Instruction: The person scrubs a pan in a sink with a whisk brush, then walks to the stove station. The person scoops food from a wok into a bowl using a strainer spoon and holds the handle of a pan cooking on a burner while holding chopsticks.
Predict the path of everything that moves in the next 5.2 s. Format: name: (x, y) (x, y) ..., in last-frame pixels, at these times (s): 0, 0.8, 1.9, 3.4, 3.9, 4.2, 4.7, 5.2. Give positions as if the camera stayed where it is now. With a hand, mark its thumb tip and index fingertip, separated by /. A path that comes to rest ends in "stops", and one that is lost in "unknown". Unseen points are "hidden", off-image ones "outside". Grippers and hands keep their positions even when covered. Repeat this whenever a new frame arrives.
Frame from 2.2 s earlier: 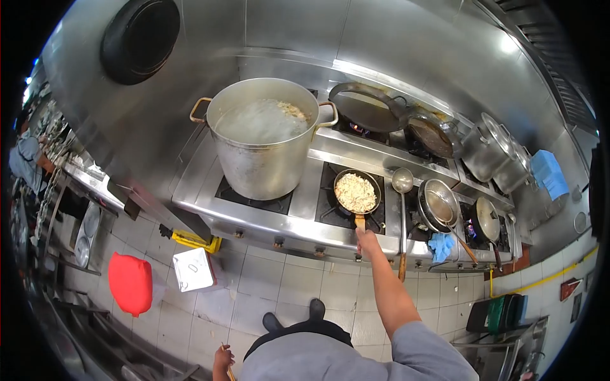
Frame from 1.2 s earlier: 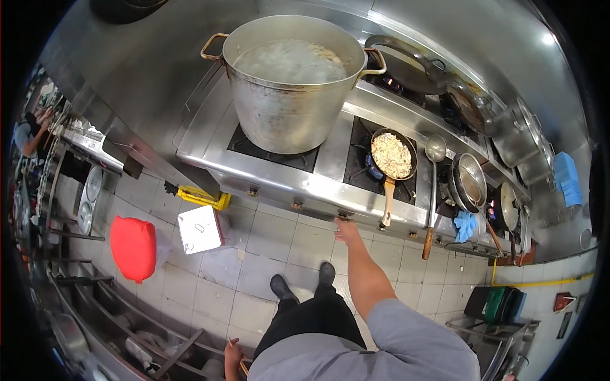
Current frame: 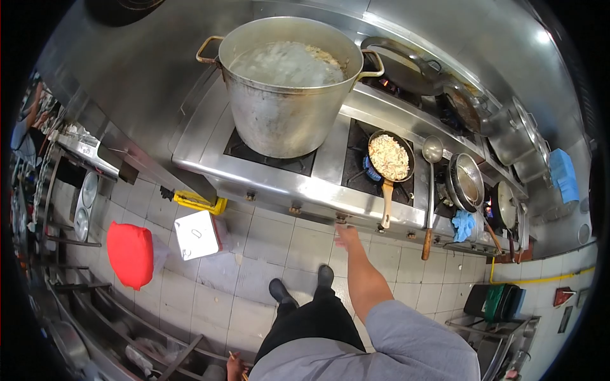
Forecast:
pair of long wooden chopsticks: (242, 372) (232, 341) (258, 343) (255, 347) (256, 349) (257, 349) (258, 351) (260, 353)
left hand: (240, 358)/(238, 350) (229, 318)/(228, 310) (258, 324)/(256, 315) (255, 330)/(254, 321) (256, 324)/(255, 316) (255, 323)/(255, 314) (253, 334)/(252, 328) (257, 325)/(255, 317)
right hand: (336, 221)/(339, 226) (385, 193)/(377, 200) (397, 203)/(396, 210) (394, 244)/(390, 250) (413, 215)/(397, 219) (385, 195)/(382, 200) (401, 196)/(404, 201) (388, 198)/(385, 207)

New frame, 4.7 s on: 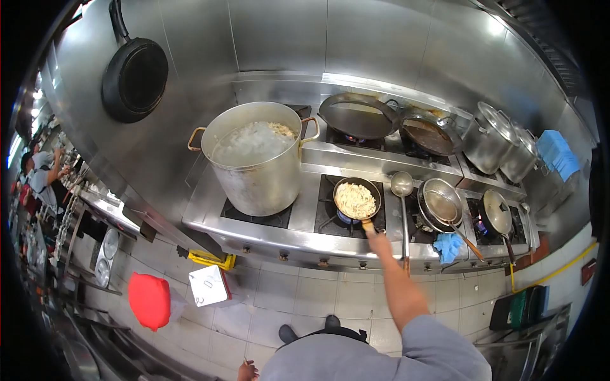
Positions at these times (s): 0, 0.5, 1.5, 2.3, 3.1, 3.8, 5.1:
pair of long wooden chopsticks: (256, 376) (257, 378) (256, 378) outside (251, 326) (289, 283) (255, 347)
left hand: (253, 363)/(253, 359) (254, 354)/(254, 348) (252, 354)/(253, 348) (256, 357)/(256, 351) (233, 316)/(230, 310) (235, 307)/(241, 300) (254, 355)/(256, 360)
right hand: (368, 233)/(374, 237) (351, 237)/(352, 245) (357, 235)/(357, 244) (348, 231)/(348, 238) (323, 310)/(324, 314) (294, 274)/(288, 278) (364, 314)/(367, 318)

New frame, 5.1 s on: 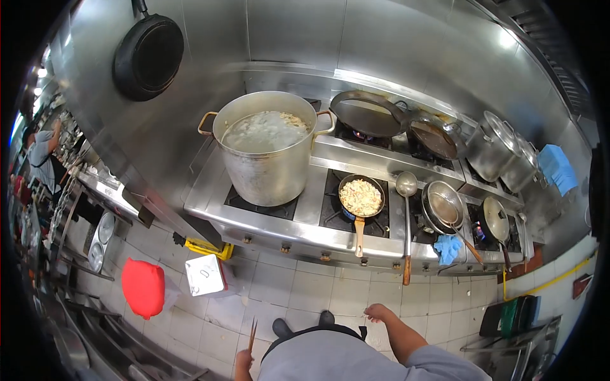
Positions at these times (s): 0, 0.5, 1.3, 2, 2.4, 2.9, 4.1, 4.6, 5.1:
pair of long wooden chopsticks: (252, 340) (257, 328) (249, 339) (256, 295) (250, 286) (247, 279) (245, 345) (252, 318) (250, 344)
left hand: (250, 348)/(252, 353) (257, 344)/(255, 342) (251, 349)/(250, 351) (259, 318)/(261, 313) (262, 302)/(263, 297) (269, 294)/(266, 287) (250, 349)/(247, 348) (255, 335)/(254, 334) (251, 351)/(248, 353)
right hand: (363, 310)/(366, 315) (370, 245)/(367, 248) (365, 230)/(370, 236) (367, 265)/(365, 270) (336, 307)/(336, 311) (280, 305)/(278, 310) (364, 299)/(364, 303) (358, 233)/(352, 236) (393, 229)/(401, 229)

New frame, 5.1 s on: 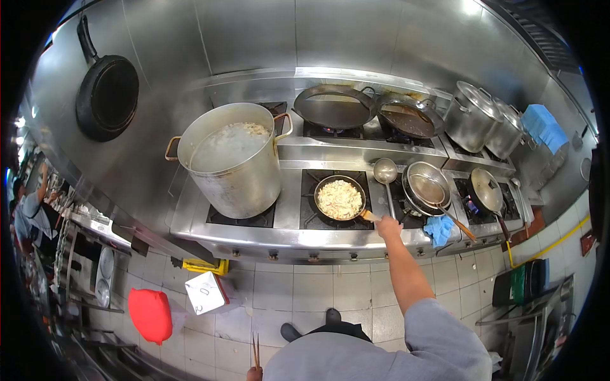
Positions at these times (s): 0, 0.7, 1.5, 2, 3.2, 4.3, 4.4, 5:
pair of long wooden chopsticks: (256, 353) (257, 340) (259, 339) (252, 342) (259, 340) (262, 331) (263, 329) (267, 329)
left hand: (259, 360)/(257, 363) (262, 353)/(262, 354) (263, 354)/(263, 354) (256, 355)/(254, 356) (264, 353)/(264, 355) (262, 344)/(259, 345) stops
right hand: (375, 220)/(385, 219) (339, 229)/(338, 238) (338, 226)/(339, 233) (370, 222)/(378, 222) (341, 229)/(344, 235) (350, 322)/(355, 325) (348, 310)/(352, 312) (343, 306)/(345, 308)

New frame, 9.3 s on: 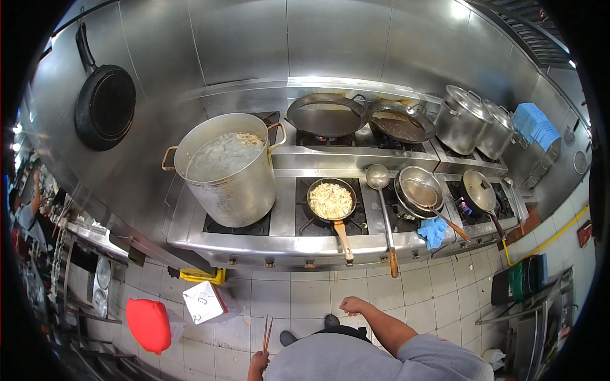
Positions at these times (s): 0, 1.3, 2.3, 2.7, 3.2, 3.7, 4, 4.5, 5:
right hand: (339, 305)/(341, 307) (340, 300)/(342, 302) (363, 227)/(371, 228) (326, 239)/(326, 243) (360, 232)/(366, 230) (328, 243)/(329, 248) (332, 240)/(334, 246) (369, 225)/(377, 227) (333, 235)/(335, 241)

